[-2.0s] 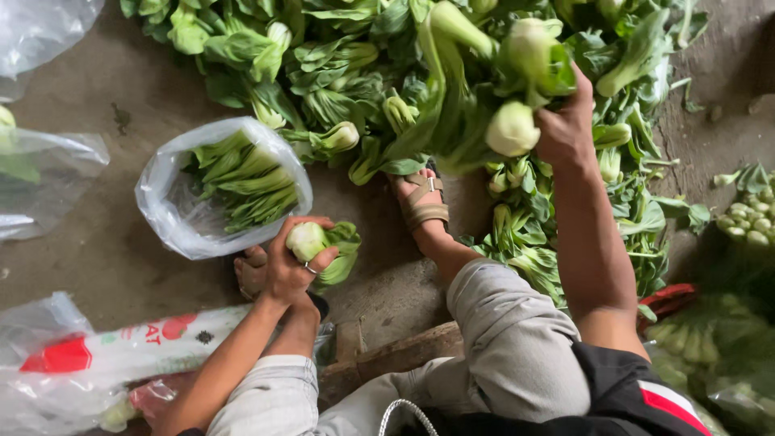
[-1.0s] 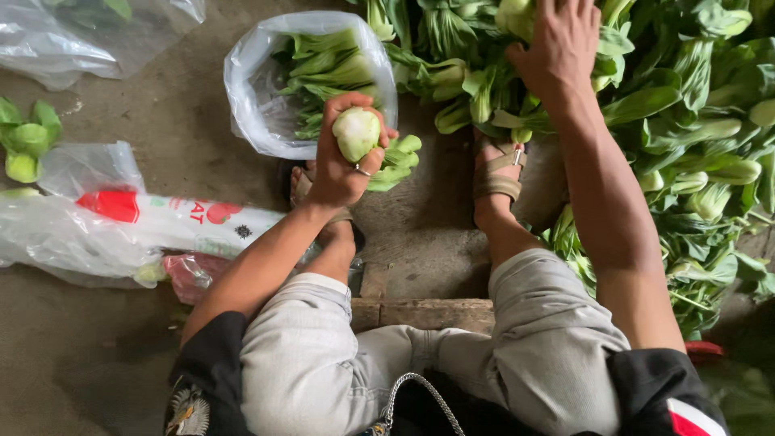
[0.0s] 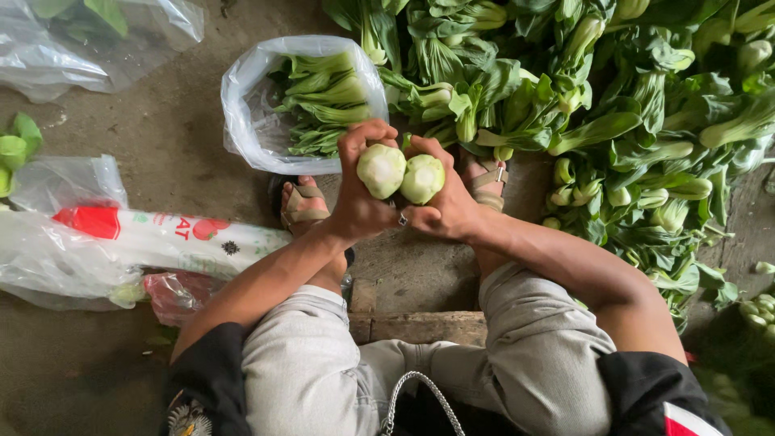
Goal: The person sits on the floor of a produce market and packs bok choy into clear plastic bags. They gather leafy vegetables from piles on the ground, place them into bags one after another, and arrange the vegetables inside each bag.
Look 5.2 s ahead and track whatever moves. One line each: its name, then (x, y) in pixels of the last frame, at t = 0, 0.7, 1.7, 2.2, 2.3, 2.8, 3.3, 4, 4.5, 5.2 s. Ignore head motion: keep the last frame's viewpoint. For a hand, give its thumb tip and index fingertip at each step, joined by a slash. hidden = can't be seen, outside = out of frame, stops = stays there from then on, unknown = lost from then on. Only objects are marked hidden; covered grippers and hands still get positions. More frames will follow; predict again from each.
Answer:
bunch of bok choy: (383, 171) (423, 137) (315, 131) (382, 185) (388, 184) (403, 186) (417, 161) (373, 152) (368, 181) (386, 187)
head of bok choy: (423, 178) (441, 145) (290, 145) (368, 188) (374, 186) (396, 208) (415, 194) (376, 184) (355, 197) (369, 205)
head of bok choy: hidden hidden hidden hidden (562, 161) (459, 129) (431, 125) (370, 118) (360, 139) (383, 148)
left hand: (430, 222)/(381, 135) (463, 181)/(407, 111) (308, 139)/(288, 73) (395, 205)/(391, 146) (400, 206)/(395, 146) (425, 228)/(416, 149) (448, 221)/(404, 131) (410, 197)/(383, 145) (378, 209)/(375, 165) (393, 220)/(389, 169)
right hand: (398, 210)/(421, 136) (400, 182)/(456, 110) (371, 238)/(356, 198) (552, 178)/(567, 131) (555, 176)/(563, 143) (463, 156)/(474, 98) (463, 174)/(437, 104) (441, 133)/(439, 77) (531, 139)/(548, 113) (561, 154)/(564, 120)

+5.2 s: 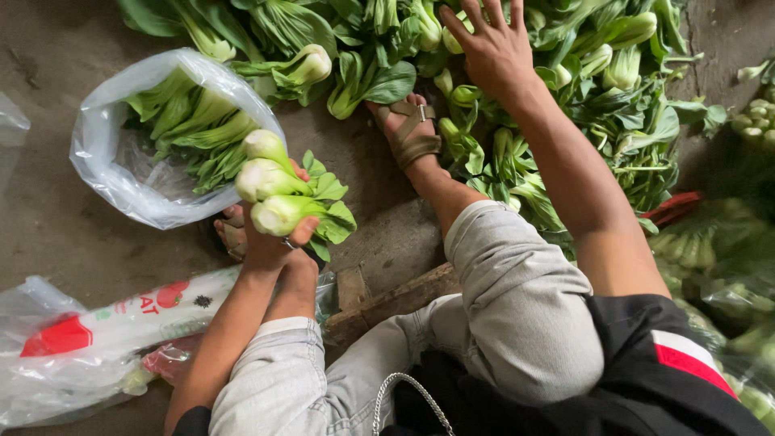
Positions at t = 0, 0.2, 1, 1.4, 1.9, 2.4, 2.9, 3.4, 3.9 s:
clear plastic bag of bok choy: (176, 137) (176, 137) (176, 137) (176, 137) (176, 137) (196, 110) (194, 125) (188, 115) (193, 122)
bunch of bok choy: (288, 190) (296, 200) (280, 143) (232, 155) (175, 159) (140, 164) (142, 174) (164, 152) (152, 142)
head of bok choy: (285, 214) (310, 234) (324, 165) (293, 150) (246, 159) (194, 160) hidden hidden hidden
head of bok choy: (268, 149) (297, 161) (283, 96) (232, 107) (180, 135) (142, 144) hidden hidden hidden
head of bok choy: (458, 33) (431, 38) (279, 67) (222, 89) (153, 111) (116, 130) hidden hidden hidden
left hand: (316, 218)/(289, 165) (336, 227)/(296, 160) (354, 197)/(256, 103) (288, 213)/(218, 101) (215, 197)/(184, 165) (159, 170)/(149, 175) (192, 188)/(199, 194) (81, 123)/(76, 124) (195, 195)/(153, 199)

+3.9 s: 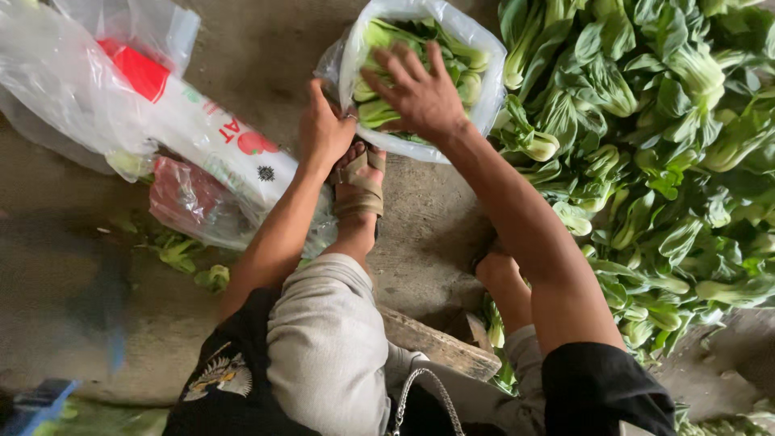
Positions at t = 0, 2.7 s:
clear plastic bag of bok choy: (418, 80) (397, 61)
left hand: (355, 113)/(327, 80) (337, 61)/(313, 9)
right hand: (388, 129)/(370, 67) (492, 83)/(517, 68)

